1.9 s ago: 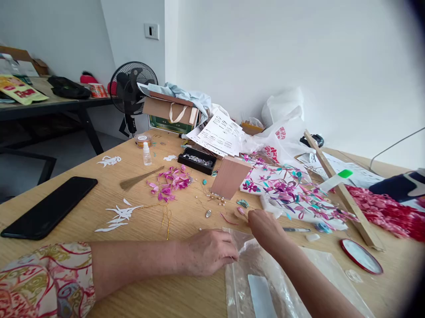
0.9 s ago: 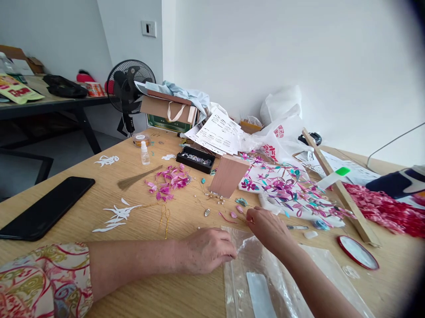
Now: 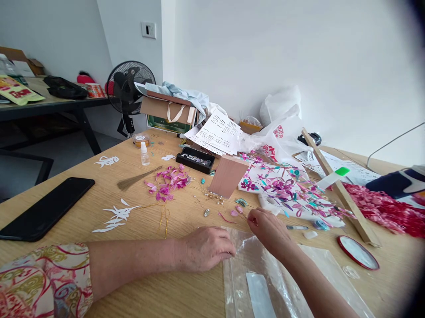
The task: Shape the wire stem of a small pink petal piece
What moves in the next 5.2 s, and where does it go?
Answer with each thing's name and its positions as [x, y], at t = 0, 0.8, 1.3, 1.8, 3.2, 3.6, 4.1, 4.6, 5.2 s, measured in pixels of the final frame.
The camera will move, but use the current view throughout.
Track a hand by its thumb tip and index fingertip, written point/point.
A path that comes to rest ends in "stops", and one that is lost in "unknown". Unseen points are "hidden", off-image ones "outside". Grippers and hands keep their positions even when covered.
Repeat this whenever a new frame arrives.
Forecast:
small pink petal piece with gold wire stem: [234, 214] [255, 217] [257, 225] [255, 205] [249, 203] [251, 206] [250, 206] [257, 213] [252, 230]
left hand: [233, 256]/[237, 260] [253, 217]/[257, 215] [259, 222]/[259, 226] [257, 217]/[250, 223] [250, 199]/[251, 207] [256, 208]/[259, 210] [254, 209]/[258, 214] [258, 220]/[261, 222] [256, 221]/[254, 231]
right hand: [254, 220]/[251, 225] [258, 220]/[256, 227] [256, 227]/[251, 229] [257, 228]/[250, 228] [246, 227]/[245, 229] [245, 228]/[245, 232] [243, 228]/[235, 228] [254, 227]/[252, 226] [257, 246]/[257, 247]

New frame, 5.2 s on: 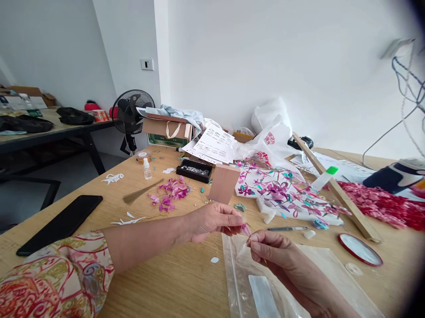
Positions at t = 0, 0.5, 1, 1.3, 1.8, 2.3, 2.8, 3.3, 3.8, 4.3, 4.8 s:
small pink petal piece with gold wire stem: [244, 228] [244, 234] [243, 235] [242, 234] [239, 234] [241, 239] [240, 240] [239, 239] [240, 240] [241, 239] [242, 235]
left hand: [246, 219]/[246, 229] [245, 226]/[242, 231] [246, 228]/[244, 235] [243, 228]/[245, 237] [237, 226]/[241, 230] [242, 236]/[244, 238] [242, 235]/[243, 238] [239, 233]/[236, 234] [242, 235]/[237, 235] [243, 232]/[238, 232] [242, 231]/[242, 235]

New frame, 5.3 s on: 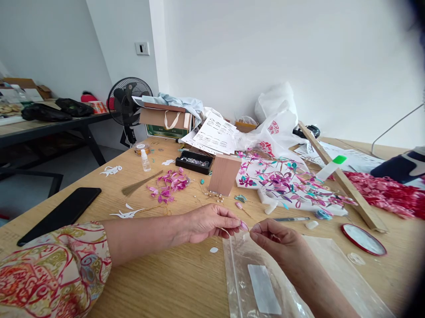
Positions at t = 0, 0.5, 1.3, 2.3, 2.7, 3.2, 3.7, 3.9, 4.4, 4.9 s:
small pink petal piece with gold wire stem: [243, 226] [243, 227] [242, 230] [241, 229] [238, 245] [239, 278] [233, 278] [231, 270] [227, 264] [223, 261]
left hand: [243, 223]/[244, 228] [244, 227]/[245, 229] [246, 225]/[240, 229] [244, 225]/[240, 228] [241, 243]/[238, 245] [242, 279]/[236, 274] [233, 277]/[231, 272] [229, 267]/[229, 264] [225, 263]/[223, 260] [222, 259]/[219, 259]
right hand: [250, 232]/[253, 238] [252, 233]/[253, 240] [252, 233]/[252, 242] [252, 232]/[252, 238] [251, 247]/[249, 255] [255, 278]/[251, 290] [246, 278]/[248, 291] [242, 270]/[247, 284] [237, 264]/[240, 276] [237, 258]/[236, 270]

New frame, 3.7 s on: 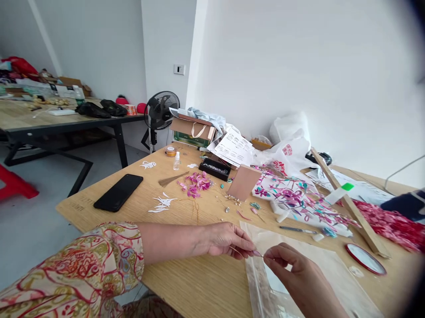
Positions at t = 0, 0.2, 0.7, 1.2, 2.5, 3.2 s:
small pink petal piece with gold wire stem: [257, 254] [255, 249] [250, 245] [247, 243] [248, 238] [247, 239]
left hand: [260, 248]/[255, 250] [256, 243]/[253, 245] [252, 240]/[248, 243] [250, 239]/[245, 241] [246, 236]/[248, 238] [249, 237]/[251, 239]
right hand: [266, 256]/[267, 266] [264, 250]/[266, 262] [258, 248]/[259, 257] [258, 244]/[256, 253] stops

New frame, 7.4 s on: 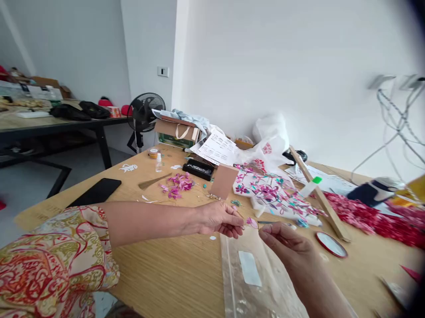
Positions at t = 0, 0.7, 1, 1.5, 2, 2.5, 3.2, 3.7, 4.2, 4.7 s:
small pink petal piece with gold wire stem: [251, 223] [232, 223] [230, 223] [229, 223] [230, 226] [233, 226] [233, 228] [234, 231] [232, 230] [234, 233]
left hand: [251, 222]/[245, 228] [234, 217]/[231, 224] [231, 218]/[229, 225] [231, 218]/[228, 227] [233, 220]/[231, 229] [234, 217]/[234, 229] [232, 222]/[233, 229] [233, 223]/[235, 233] [231, 220]/[232, 231] [234, 227]/[235, 234]
right hand: [261, 232]/[261, 235] [237, 228]/[237, 233] [234, 227]/[231, 224] [231, 225]/[230, 230] [233, 227]/[235, 237] [237, 230]/[238, 238] [238, 231]/[233, 233] [237, 233]/[236, 242] stops

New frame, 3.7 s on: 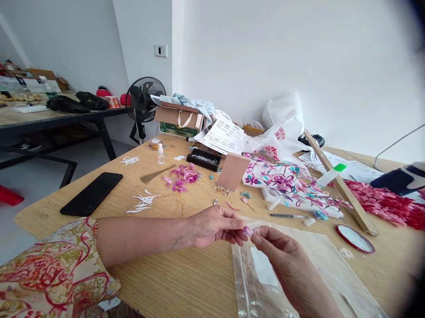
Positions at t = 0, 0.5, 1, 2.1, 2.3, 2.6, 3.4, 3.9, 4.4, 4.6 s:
left hand: [247, 223]/[249, 234] [245, 220]/[245, 231] [248, 228]/[249, 235] [248, 228]/[247, 235] [249, 230]/[247, 238] [247, 222]/[248, 233] [249, 229]/[249, 235] [248, 228]/[248, 236] [250, 232]/[247, 235] [249, 225]/[247, 233]

